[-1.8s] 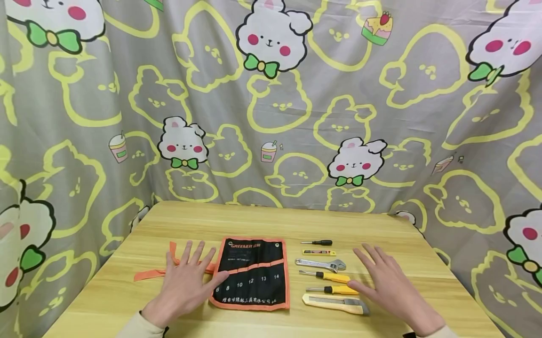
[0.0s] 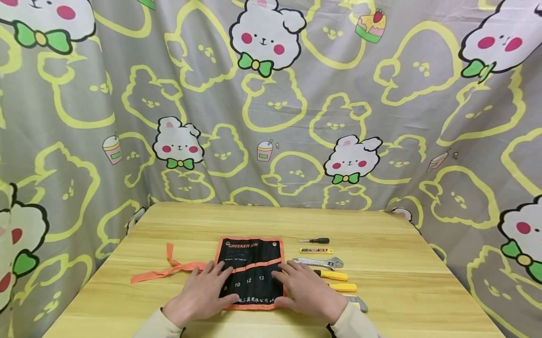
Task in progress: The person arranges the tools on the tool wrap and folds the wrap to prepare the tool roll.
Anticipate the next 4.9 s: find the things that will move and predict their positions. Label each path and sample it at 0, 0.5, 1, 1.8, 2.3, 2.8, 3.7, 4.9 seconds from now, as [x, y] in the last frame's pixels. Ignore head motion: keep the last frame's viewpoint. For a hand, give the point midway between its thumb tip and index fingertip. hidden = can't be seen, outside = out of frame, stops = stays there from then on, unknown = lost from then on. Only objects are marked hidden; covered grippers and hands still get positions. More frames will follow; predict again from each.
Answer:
left hand: [236, 285] [235, 292] [231, 292] [231, 290] [237, 298] stops
right hand: [272, 291] [270, 296] [267, 300] [261, 303] [263, 300] stops

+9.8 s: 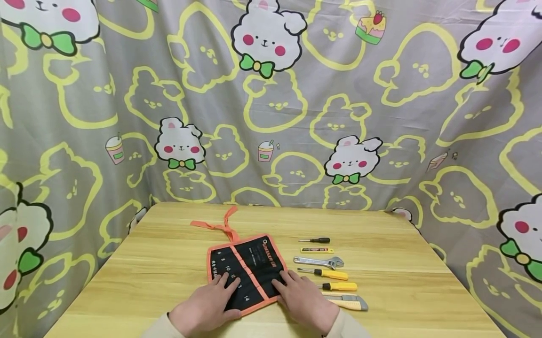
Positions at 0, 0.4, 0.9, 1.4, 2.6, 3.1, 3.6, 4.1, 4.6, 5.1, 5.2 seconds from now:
right hand: [273, 294] [273, 298] [270, 299] [270, 308] [285, 303] [317, 294] [338, 301] [347, 307] stops

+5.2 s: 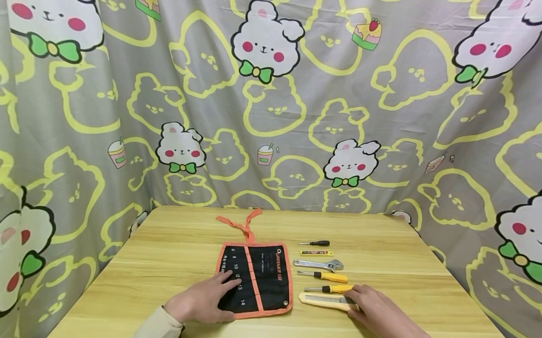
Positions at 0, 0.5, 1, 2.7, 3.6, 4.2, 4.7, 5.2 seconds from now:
pale yellow and grey utility knife: [331, 302] [327, 300] [321, 298] [301, 300] [290, 302] [285, 303] [280, 303] [277, 303]
right hand: [347, 310] [346, 307] [338, 305] [317, 305] [307, 308] [304, 312] [300, 312] [296, 311]

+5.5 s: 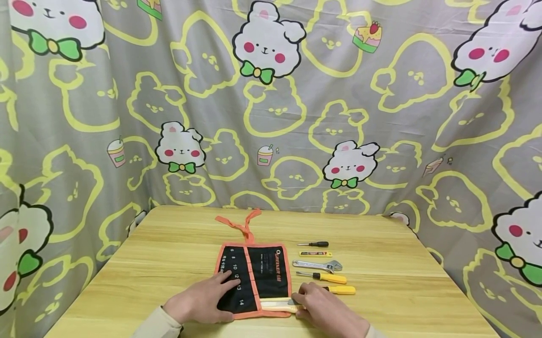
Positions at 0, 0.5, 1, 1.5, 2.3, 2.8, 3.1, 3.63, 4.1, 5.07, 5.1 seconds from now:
pale yellow and grey utility knife: [278, 304] [276, 304] [272, 303] [269, 303] stops
right hand: [293, 312] [291, 314] [284, 315] [278, 313] [284, 312] [289, 312] [284, 308] [283, 309] [280, 309] stops

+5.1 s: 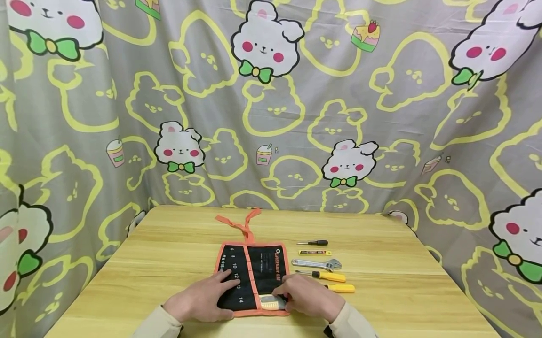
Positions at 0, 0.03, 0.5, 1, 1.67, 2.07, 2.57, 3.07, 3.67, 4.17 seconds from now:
right hand: [277, 307] [277, 307] [276, 307] [275, 307] [272, 307] [270, 306] [267, 306] [266, 306] [289, 287] [315, 283]

